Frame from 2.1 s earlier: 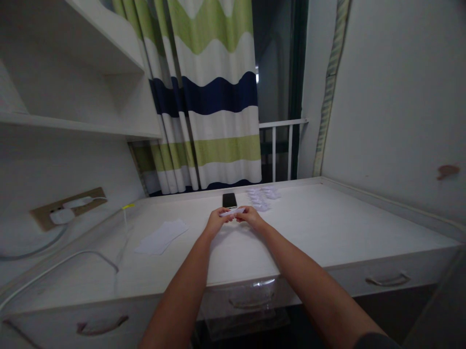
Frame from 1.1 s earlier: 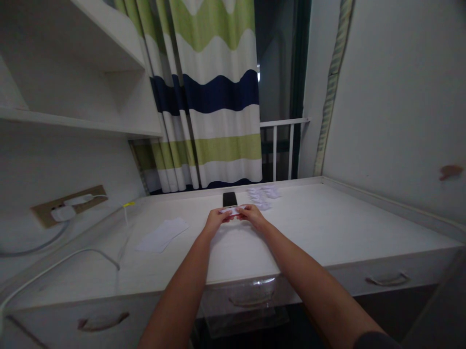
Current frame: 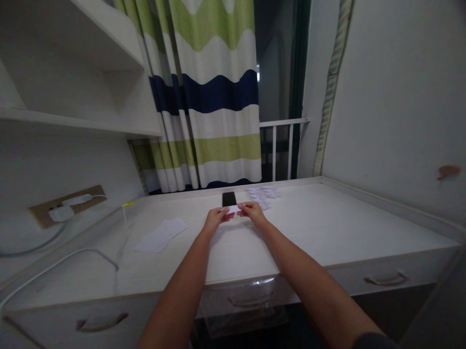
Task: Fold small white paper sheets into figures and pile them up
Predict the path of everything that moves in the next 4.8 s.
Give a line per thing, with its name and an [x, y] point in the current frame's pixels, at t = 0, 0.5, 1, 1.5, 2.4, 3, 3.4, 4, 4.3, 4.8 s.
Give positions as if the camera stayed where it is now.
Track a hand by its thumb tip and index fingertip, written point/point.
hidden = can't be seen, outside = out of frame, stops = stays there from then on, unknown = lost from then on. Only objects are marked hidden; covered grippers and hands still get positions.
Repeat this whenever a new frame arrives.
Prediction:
left hand: [230, 208]/[231, 210] [228, 206]/[231, 210] [232, 210]/[231, 208] [229, 207]/[231, 210] [234, 214]/[231, 213] [236, 216]/[231, 215] [235, 215]/[231, 216] [234, 214]/[230, 216] [233, 214]/[231, 215] [229, 212]/[229, 212]

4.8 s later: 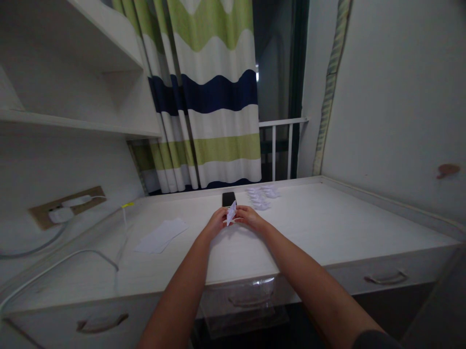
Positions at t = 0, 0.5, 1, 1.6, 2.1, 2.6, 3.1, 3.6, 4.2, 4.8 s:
folded white paper figure: [232, 212] [232, 211] [232, 210] [231, 210] [231, 210] [232, 211] [232, 212] [230, 212] [231, 212] [239, 204]
right hand: [234, 212]/[230, 211] [234, 211]/[233, 210] [234, 210]/[233, 209] [235, 210]/[233, 209] [235, 209]/[233, 208] [235, 214]/[233, 208] [234, 215]/[232, 209] [237, 206]/[236, 205] [238, 204]/[239, 207] [248, 198]/[249, 201]

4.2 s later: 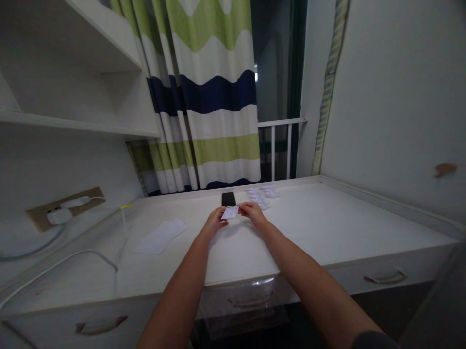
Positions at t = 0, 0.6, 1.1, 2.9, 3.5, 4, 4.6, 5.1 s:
folded white paper figure: [230, 212] [239, 205] [270, 196] [269, 201] [276, 199] stops
white paper sheet: [162, 234] [162, 234] [162, 234] [162, 234] [162, 234] [162, 234] [169, 236] [206, 211]
left hand: [226, 208]/[226, 210] [224, 207]/[225, 211] [225, 208]/[227, 213] [227, 210]/[228, 214] [231, 215]/[228, 217] [194, 225]/[191, 220] [178, 224]/[179, 227] [204, 197]/[203, 200]
right hand: [237, 204]/[238, 208] [247, 199]/[249, 201] [277, 191]/[278, 192] [275, 191]/[273, 192] [235, 213]/[234, 216] [235, 214]/[234, 216] [235, 214]/[234, 216] [234, 212]/[233, 211]

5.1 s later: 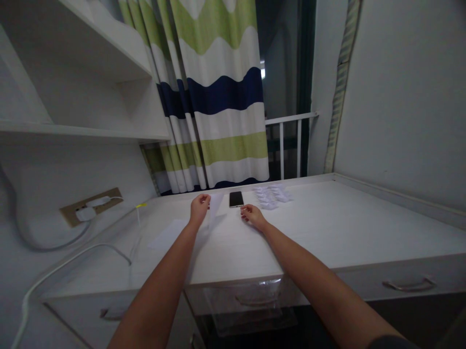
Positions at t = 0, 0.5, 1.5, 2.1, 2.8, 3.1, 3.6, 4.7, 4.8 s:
white paper sheet: [212, 210] [236, 211] [237, 209] [237, 215] [237, 214] [237, 213] [234, 212] [238, 211] [238, 211]
left hand: [211, 196]/[211, 199] [223, 198]/[223, 201] [231, 211]/[231, 209] [228, 213]/[231, 207] [231, 211]/[232, 207] [231, 212]/[227, 202] [231, 207]/[227, 203] [235, 213]/[235, 215] [235, 212]/[234, 215]
right hand: [240, 211]/[240, 211] [244, 209]/[244, 209] [247, 208]/[247, 205] [247, 210]/[243, 207] [249, 206]/[243, 207] [245, 212]/[242, 204] [243, 218]/[242, 212] [242, 211]/[244, 211] [242, 211]/[244, 211]

